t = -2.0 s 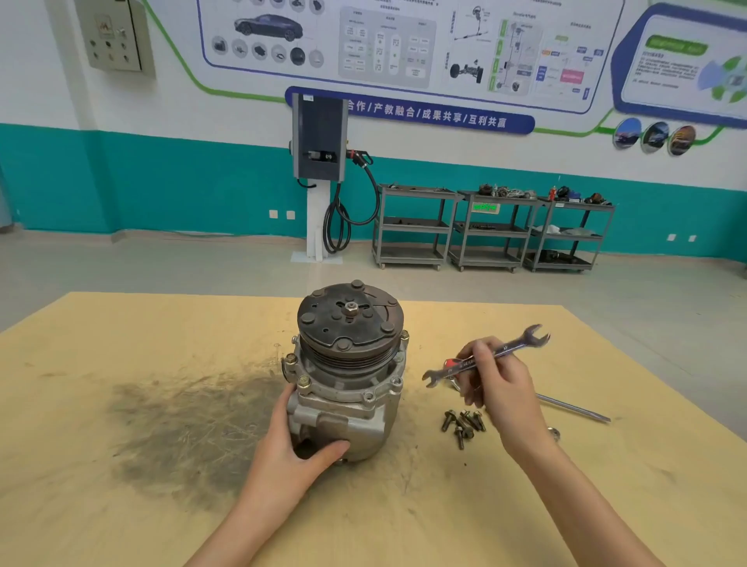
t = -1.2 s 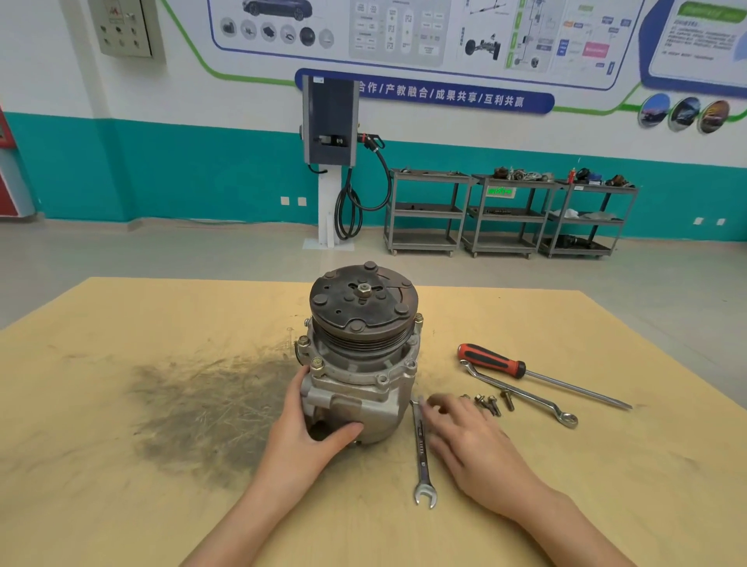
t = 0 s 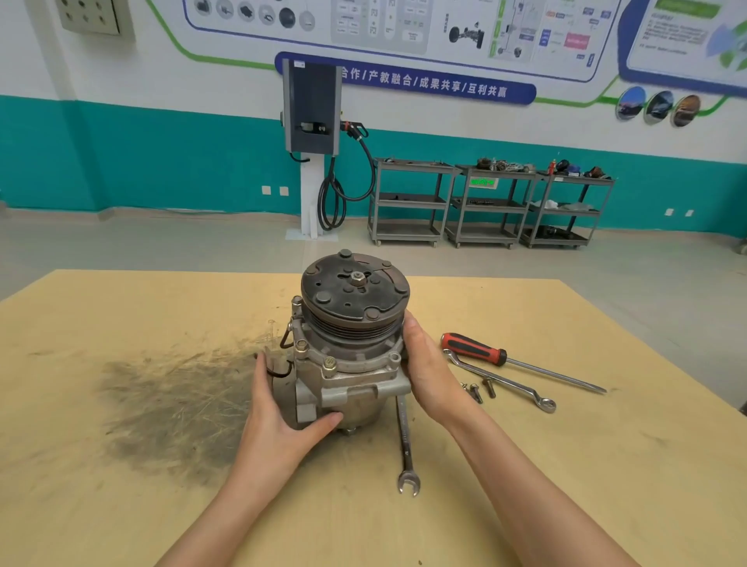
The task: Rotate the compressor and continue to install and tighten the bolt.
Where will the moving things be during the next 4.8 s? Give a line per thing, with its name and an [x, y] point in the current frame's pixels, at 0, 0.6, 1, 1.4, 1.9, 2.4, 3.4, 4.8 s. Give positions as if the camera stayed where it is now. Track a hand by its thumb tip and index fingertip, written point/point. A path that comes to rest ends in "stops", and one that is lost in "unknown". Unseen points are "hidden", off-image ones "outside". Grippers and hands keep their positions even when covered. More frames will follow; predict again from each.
short hex flange bolt: hidden hidden [476, 388] [438, 325] [420, 326] [418, 335] [410, 331] [412, 332]
left hand: [343, 419]/[262, 344] [342, 417]/[281, 343] [339, 414]/[284, 347] [342, 414]/[285, 349] [340, 412]/[289, 351] [342, 411]/[292, 351] [340, 410]/[294, 351] [339, 412]/[299, 355]
right hand: [399, 312]/[377, 302] [479, 386]/[477, 377] [478, 386]/[473, 378] [434, 329]/[442, 315] [419, 329]/[424, 314] [412, 342]/[419, 328] [407, 333]/[406, 322] [402, 337]/[403, 330]

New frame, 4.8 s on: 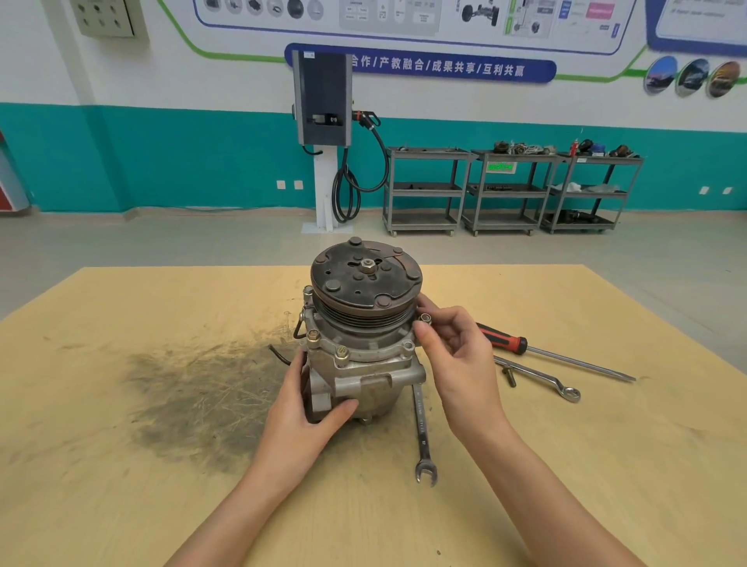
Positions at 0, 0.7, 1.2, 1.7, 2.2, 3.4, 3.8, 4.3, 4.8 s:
right hand: [415, 325]/[415, 318] [414, 324]/[420, 314] [418, 321]/[422, 324] [415, 320]/[424, 315] [416, 323]/[423, 318] [422, 319]/[424, 315] [426, 315]/[418, 306] [426, 318]/[418, 310] [417, 319]/[421, 315]

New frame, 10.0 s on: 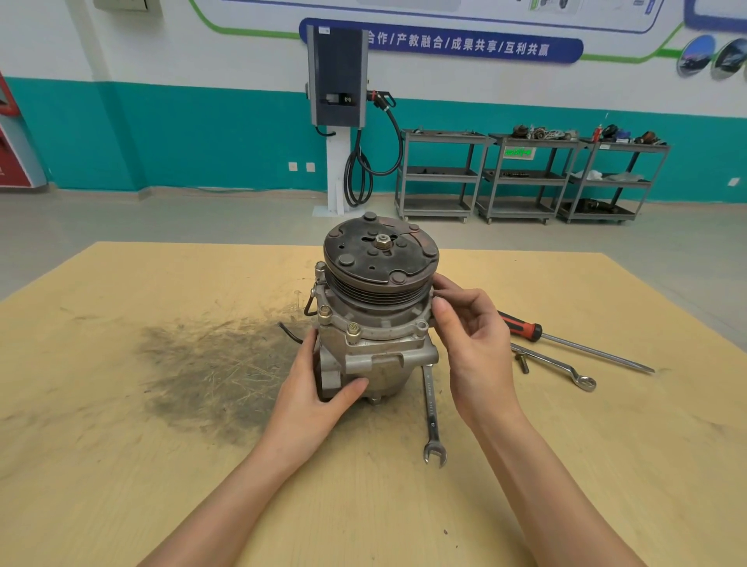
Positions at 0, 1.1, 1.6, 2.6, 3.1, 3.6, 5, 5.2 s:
silver open-end wrench: [431, 406] [431, 406] [431, 406] [431, 406] [431, 406] [431, 406] [483, 361] [508, 329]
right hand: [434, 302]/[433, 295] [441, 298]/[432, 289] [436, 300]/[429, 293] [431, 303]/[427, 290] [443, 301]/[436, 289] [428, 378]/[449, 391] [474, 321]/[475, 312] [485, 322]/[476, 300]

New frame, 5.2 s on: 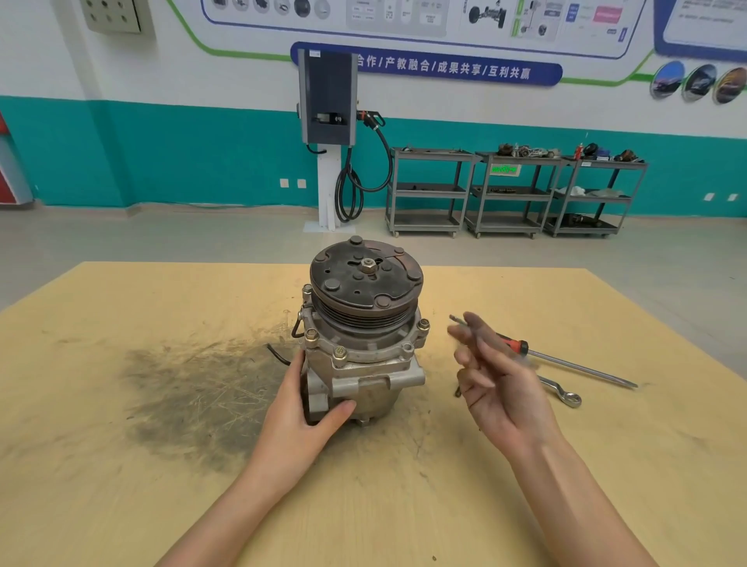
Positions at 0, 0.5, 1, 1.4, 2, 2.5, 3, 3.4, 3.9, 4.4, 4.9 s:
silver open-end wrench: [490, 351] [511, 326] [474, 309] [498, 336] [498, 322] [487, 317] [482, 312] [495, 323] [480, 312] [492, 321] [487, 316]
right hand: [470, 342]/[461, 320] [503, 307]/[469, 316] [472, 292]/[448, 310] [486, 316]/[452, 326] [484, 305]/[452, 319] [477, 299]/[449, 315] [474, 296]/[449, 312] [481, 306]/[453, 322] [470, 296]/[447, 311] [480, 304]/[452, 318] [473, 300]/[447, 313]

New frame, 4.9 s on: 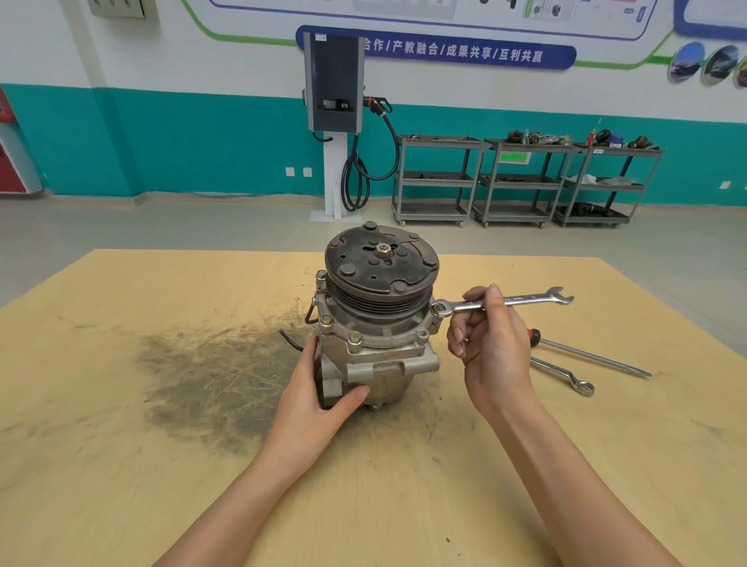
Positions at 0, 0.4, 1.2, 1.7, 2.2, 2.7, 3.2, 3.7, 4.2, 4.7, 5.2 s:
silver open-end wrench: [503, 302] [504, 305] [522, 333] [450, 406] stops
short hex flange bolt: [484, 391] [484, 391] [484, 391] [484, 391] [484, 391] [482, 388] [477, 359] [435, 319] [419, 327] stops
right hand: [489, 286]/[462, 299] [491, 289]/[462, 301] [486, 328]/[477, 330] [449, 384]/[434, 377] [515, 348]/[500, 344] [471, 377]/[480, 373] [473, 356]/[474, 350] [434, 324]/[434, 309] [415, 333]/[416, 319] [416, 330]/[418, 318] [421, 325]/[416, 318]

